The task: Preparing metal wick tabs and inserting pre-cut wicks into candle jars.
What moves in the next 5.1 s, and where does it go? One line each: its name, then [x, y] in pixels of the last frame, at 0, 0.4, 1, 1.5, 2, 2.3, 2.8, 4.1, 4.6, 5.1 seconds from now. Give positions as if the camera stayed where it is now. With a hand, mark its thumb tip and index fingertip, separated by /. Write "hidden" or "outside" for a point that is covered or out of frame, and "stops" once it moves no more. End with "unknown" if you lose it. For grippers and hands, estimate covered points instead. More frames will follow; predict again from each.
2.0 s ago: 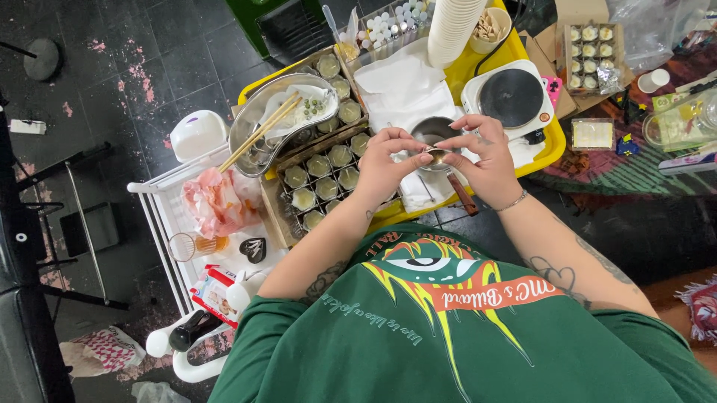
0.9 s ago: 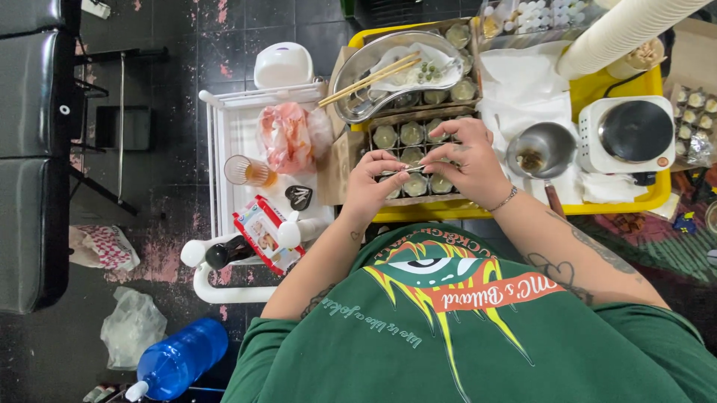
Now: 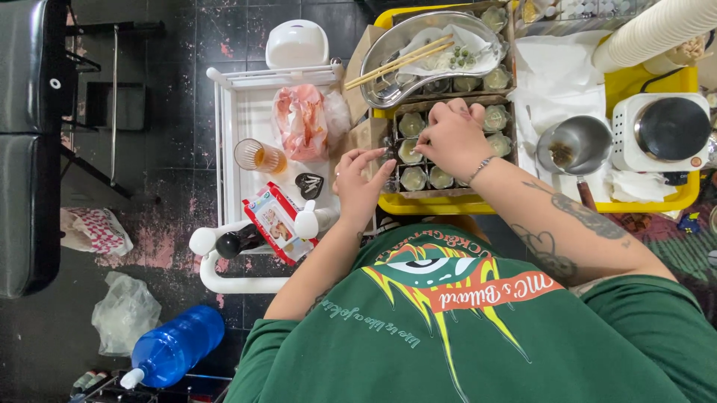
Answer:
short white wick with metal tab: [413, 150] [411, 149] [413, 149] [413, 150] [391, 154] stops
left hand: [393, 165]/[382, 153] [393, 167]/[384, 155] [396, 169]/[386, 155] [394, 168]/[385, 156] [385, 161]/[372, 147] [381, 154]/[370, 144] [376, 148]/[369, 140] [360, 106]/[336, 85] [356, 98]/[333, 81] [357, 98]/[334, 81]
right hand: [418, 154]/[422, 148] [418, 153]/[422, 148] [419, 157]/[424, 152] [423, 155]/[423, 155] [448, 119]/[448, 113] [463, 62]/[467, 55] [412, 71]/[404, 61] [443, 74]/[432, 73] [438, 85]/[437, 79] [437, 85]/[438, 78]

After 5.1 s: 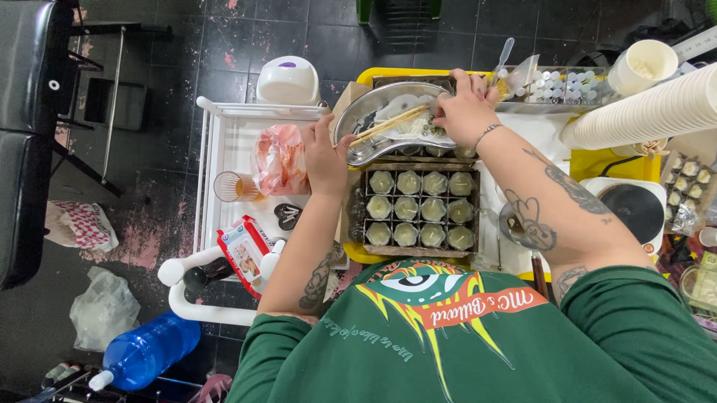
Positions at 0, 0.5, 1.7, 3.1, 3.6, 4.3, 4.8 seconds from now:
short white wick with metal tab: hidden hidden [452, 120] [464, 101] [430, 171] [447, 184] [405, 195]
left hand: [353, 135]/[330, 115] [353, 136]/[331, 117] [355, 136]/[332, 116] [348, 130]/[326, 110] [425, 186]/[425, 159] [438, 194]/[439, 193] [405, 199]/[400, 196]
right hand: [435, 126]/[437, 119] [437, 126]/[438, 124] [466, 129]/[450, 126] [469, 107]/[472, 108] [444, 179]/[445, 174] [458, 180]/[456, 180] [465, 186]/[461, 179]

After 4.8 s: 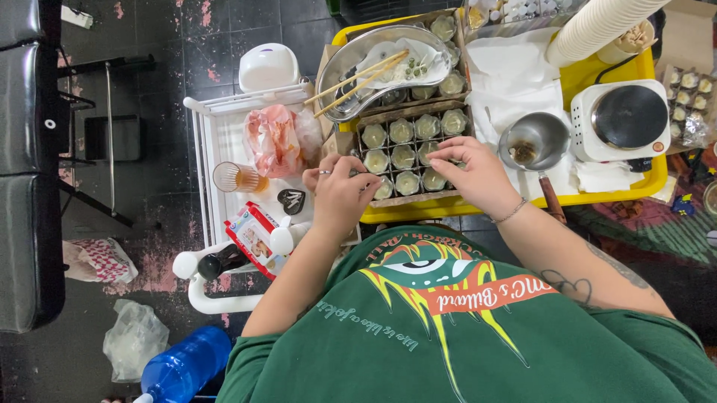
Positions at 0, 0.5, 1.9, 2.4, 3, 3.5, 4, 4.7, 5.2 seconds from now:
white tissue: hidden hidden hidden hidden hidden hidden hidden [250, 124] [409, 133]
left hand: [379, 186]/[374, 184] [371, 187]/[368, 186] [361, 178]/[360, 181] [366, 179]/[363, 185] [365, 184]/[365, 189] [366, 183]/[373, 183] [323, 189]/[329, 187] [242, 125]/[222, 114] [386, 159]/[389, 125]
right hand: [434, 165]/[431, 159] [435, 175]/[433, 165] [434, 174]/[432, 163] [434, 173]/[432, 163] [433, 174]/[430, 165] [435, 175]/[430, 167] [412, 184]/[408, 176] [422, 184]/[415, 176] [419, 180]/[419, 124]

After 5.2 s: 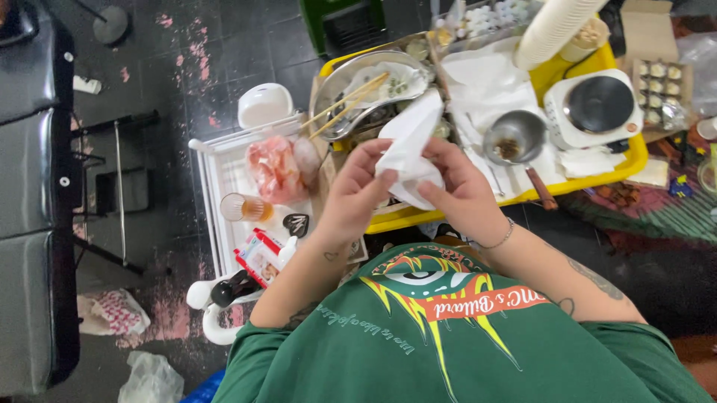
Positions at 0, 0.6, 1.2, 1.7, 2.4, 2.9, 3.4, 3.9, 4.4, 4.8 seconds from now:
white tissue: [410, 151] [507, 193] [509, 192] [521, 202] [513, 194] [481, 170] [479, 164] [475, 162] stops
left hand: [391, 176]/[392, 145] [472, 178]/[501, 162] [472, 152]/[533, 177] [473, 140]/[547, 173] [479, 134]/[545, 156] [461, 125]/[499, 139] [473, 126]/[501, 134] [468, 125]/[494, 132] stops
right hand: [423, 192]/[419, 143] [518, 178]/[507, 181] [569, 168]/[551, 138] [609, 171]/[545, 166] [630, 156]/[540, 171] [557, 164]/[540, 127] [568, 164]/[539, 134] [572, 169]/[547, 142] [569, 146]/[556, 142] [536, 143]/[533, 159]

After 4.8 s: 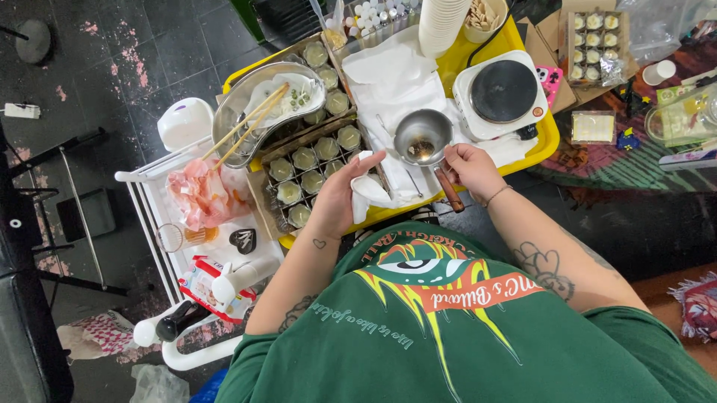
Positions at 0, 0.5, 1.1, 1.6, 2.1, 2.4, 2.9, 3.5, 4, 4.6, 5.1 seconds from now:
white tissue: [367, 191] [367, 192] [364, 192] [365, 193] [373, 196] [382, 202] [372, 160] [381, 155] [357, 152] [373, 102] [368, 101]
left hand: [353, 160]/[382, 156] [349, 161]/[378, 157] [347, 160]/[380, 157] [349, 160]/[380, 158] [351, 157]/[390, 159] [335, 163]/[398, 166] [406, 173]/[389, 138] [406, 167]/[399, 139] [382, 163]/[375, 140] [407, 118]/[390, 106] [404, 118]/[388, 97]
right hand: [447, 149]/[446, 165] [451, 152]/[448, 162] [455, 173]/[445, 147] [452, 181]/[450, 154] [463, 180]/[458, 153] [459, 170]/[463, 148] [440, 187]/[396, 177] [455, 167]/[403, 167] [456, 170]/[452, 137] [471, 180]/[443, 150] [481, 183]/[455, 154]

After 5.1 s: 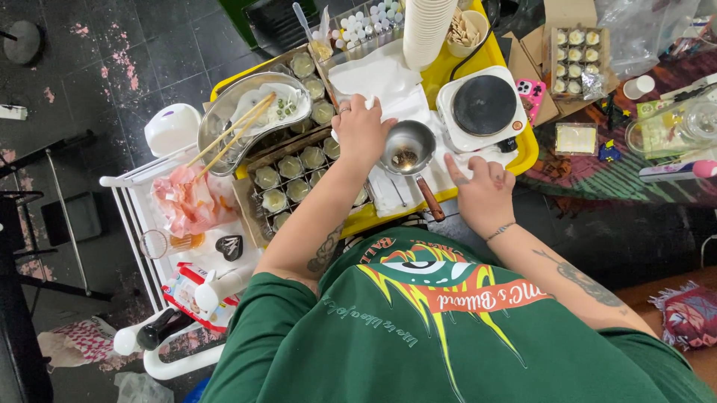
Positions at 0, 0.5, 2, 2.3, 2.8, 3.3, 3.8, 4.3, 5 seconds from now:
white tissue: [356, 106] [397, 146] [410, 179] [418, 183] [439, 156] [410, 169] [410, 186] [412, 188] [374, 273]
left hand: [393, 123]/[377, 102] [383, 158]/[372, 117] [413, 202]/[413, 182] [400, 207]/[415, 188] [393, 188]/[413, 165] [415, 190]/[403, 158] [403, 179]/[408, 175] [408, 191]/[401, 183] [373, 285]/[368, 279]
right hand: [470, 185]/[444, 158] [401, 185]/[396, 158] [421, 193]/[423, 174] [427, 197]/[430, 179] [450, 160]/[436, 156] [422, 180]/[422, 179] [422, 194]/[420, 186] [437, 201]/[426, 183] [383, 273]/[383, 268]

